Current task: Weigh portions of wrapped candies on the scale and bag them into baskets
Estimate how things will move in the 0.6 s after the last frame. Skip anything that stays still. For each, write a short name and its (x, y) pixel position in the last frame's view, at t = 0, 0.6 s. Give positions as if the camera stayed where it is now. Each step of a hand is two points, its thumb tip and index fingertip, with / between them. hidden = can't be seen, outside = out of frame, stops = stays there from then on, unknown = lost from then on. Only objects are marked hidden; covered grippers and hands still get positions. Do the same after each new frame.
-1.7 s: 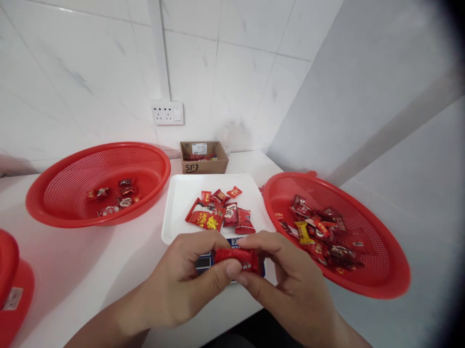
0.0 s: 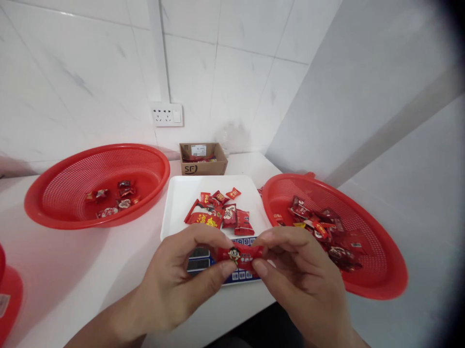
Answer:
red candy with cartoon face: (239, 256) (234, 213)
left hand: (224, 262)/(227, 248) (203, 232)/(207, 231)
right hand: (256, 254)/(261, 239) (234, 205)/(237, 191)

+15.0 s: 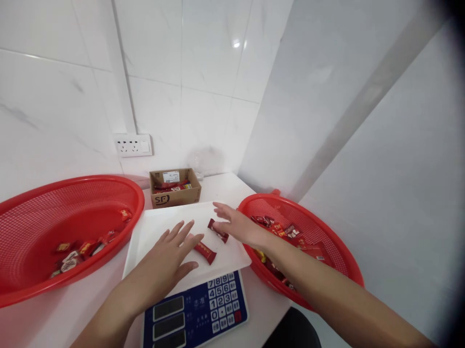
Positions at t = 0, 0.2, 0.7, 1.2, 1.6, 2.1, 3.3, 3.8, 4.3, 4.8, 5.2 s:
yellow wrapped peanut candy: (261, 255) (261, 255) (265, 236) (268, 218) (260, 207) (208, 251) (221, 271) (224, 269) (219, 274) (214, 277) (216, 284)
slim red stick candy: (204, 251) (204, 249) (190, 235) (190, 235) (193, 237) (182, 235) stops
large maroon snack packet: hidden hidden hidden hidden (271, 210) (213, 267) (259, 292) (249, 297) (239, 310) stops
left hand: (194, 261)/(204, 237) (199, 274)/(209, 251) (187, 256)/(194, 236) (187, 261)/(196, 237) (198, 251)/(202, 236) (198, 244)/(196, 259) (201, 280)/(206, 290) (214, 281)/(214, 284) (216, 287)/(208, 294) (216, 289)/(203, 284) (206, 271)/(218, 284)
right hand: (215, 220)/(214, 202) (250, 205)/(242, 197) (252, 256)/(242, 239) (269, 222)/(263, 210) (256, 210)/(255, 197) (194, 283)/(195, 221) (225, 255)/(249, 274) (222, 261)/(220, 266) (211, 275)/(214, 277) (216, 267)/(197, 255) (216, 268)/(198, 261)

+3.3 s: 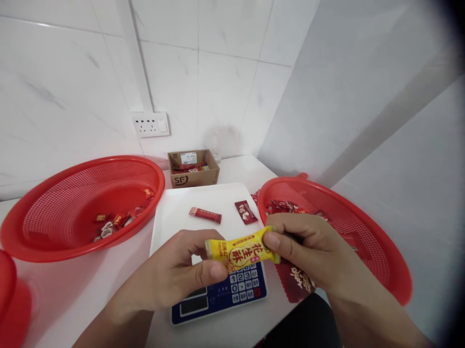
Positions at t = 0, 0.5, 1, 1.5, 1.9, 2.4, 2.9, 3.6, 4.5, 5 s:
yellow wrapped peanut candy: hidden hidden (239, 250) (227, 251) hidden (216, 243) (218, 246) (214, 243) (205, 239) hidden
large maroon snack packet: (296, 279) (284, 283) (273, 295) (272, 294) (276, 296) (264, 272) (257, 307) (277, 313) (273, 314) (272, 317)
left hand: (229, 260)/(232, 270) (243, 262)/(240, 265) (245, 269)/(234, 273) (244, 270)/(229, 263) (234, 252)/(245, 265) (223, 248)/(229, 235) (222, 251)/(230, 237) (213, 240)/(227, 203) (206, 224)/(210, 200) (206, 226)/(210, 199)
right hand: (254, 237)/(280, 259) (252, 244)/(246, 247) (240, 256)/(241, 258) (245, 249)/(223, 234) (246, 250)/(223, 241) (244, 312)/(245, 247) (244, 280)/(245, 284) (242, 261)/(247, 278) (244, 260)/(254, 282) (240, 266)/(250, 284)

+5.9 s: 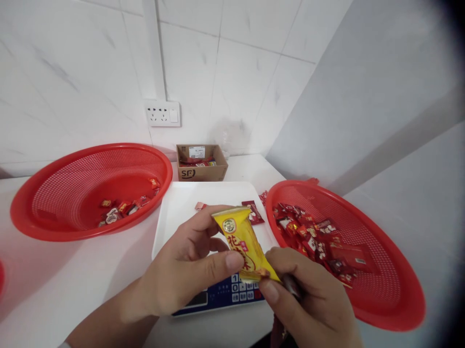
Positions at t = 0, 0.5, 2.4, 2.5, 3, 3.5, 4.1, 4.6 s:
yellow wrapped peanut candy: (244, 245) (249, 257) (251, 266) stops
large maroon snack packet: (281, 324) (279, 326) (291, 323) stops
left hand: (242, 257)/(250, 217) (239, 263)/(246, 222) (245, 283)/(241, 247) (246, 285)/(240, 248) (244, 285)/(239, 248) (246, 283)/(239, 247) (245, 287)/(239, 249) (245, 289)/(239, 251)
right hand: (257, 277)/(261, 293) (260, 282)/(267, 281) (284, 275)/(279, 265) stops

